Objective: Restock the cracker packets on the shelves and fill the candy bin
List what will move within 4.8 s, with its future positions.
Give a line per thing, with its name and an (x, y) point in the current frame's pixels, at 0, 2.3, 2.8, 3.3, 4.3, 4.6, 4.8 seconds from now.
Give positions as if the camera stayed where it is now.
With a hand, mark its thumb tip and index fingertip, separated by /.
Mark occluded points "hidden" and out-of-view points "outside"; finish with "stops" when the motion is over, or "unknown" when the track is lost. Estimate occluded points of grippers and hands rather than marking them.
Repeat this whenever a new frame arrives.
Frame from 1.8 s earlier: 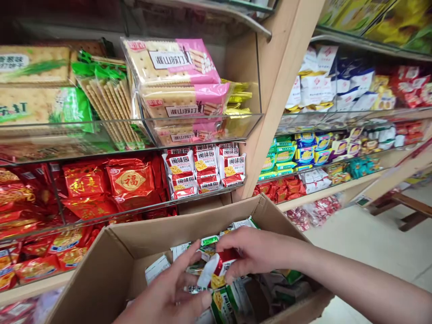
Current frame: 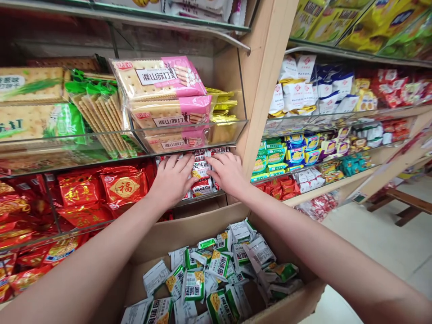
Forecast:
red and white cracker packet: hidden (260, 314) outside (225, 285) (206, 185) (202, 193) (207, 195)
right hand: (209, 171)/(206, 159) (257, 307)/(252, 302) outside (220, 268)/(223, 278) (215, 192)/(214, 193) (206, 223)/(208, 197) (211, 207)/(206, 192)

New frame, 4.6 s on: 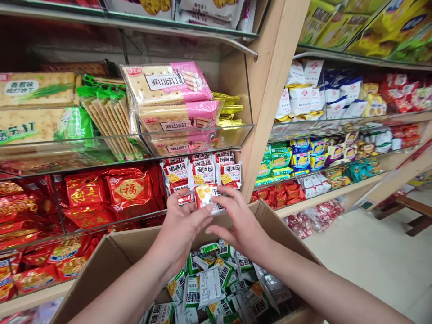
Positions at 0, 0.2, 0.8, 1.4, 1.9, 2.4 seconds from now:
red and white cracker packet: (207, 197) (212, 199) (202, 167) (199, 174) stops
left hand: (211, 202)/(192, 187) (210, 195)/(207, 193) (193, 179)/(186, 160) (193, 176)/(182, 157) (197, 186)/(197, 165) (201, 193)/(201, 171)
right hand: (210, 228)/(212, 201) (215, 211)/(211, 196) (211, 170)/(206, 161) (204, 164)/(200, 158) (208, 178)/(201, 168) (204, 183)/(202, 167)

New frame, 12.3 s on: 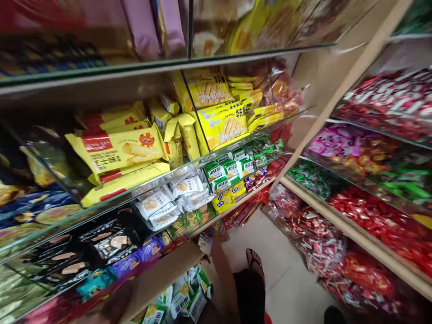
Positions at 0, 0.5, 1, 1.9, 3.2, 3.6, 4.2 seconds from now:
open cardboard box of cracker packets: hidden hidden (174, 321) (193, 274) hidden (218, 241) (225, 246)

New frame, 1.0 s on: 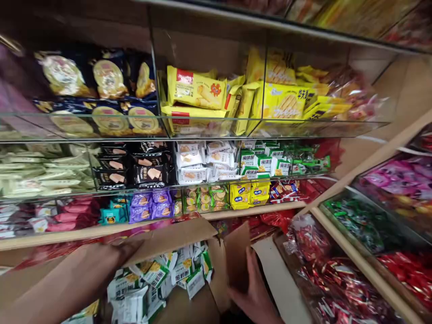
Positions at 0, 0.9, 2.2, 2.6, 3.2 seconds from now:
open cardboard box of cracker packets: (152, 283) (187, 247) hidden (221, 232) (226, 241)
left hand: (111, 258)/(139, 241) (164, 233)/(190, 219) unknown

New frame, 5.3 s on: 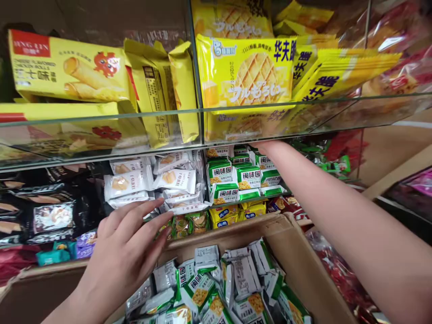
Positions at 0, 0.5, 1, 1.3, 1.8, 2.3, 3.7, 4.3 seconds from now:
green and white cracker packet: hidden hidden hidden hidden hidden hidden (248, 310) (258, 246)
left hand: (162, 230)/(173, 215) (151, 246)/(167, 230) (175, 216)/(179, 199) (168, 208)/(170, 199) (165, 204)/(166, 179) (175, 211)/(171, 177) unknown

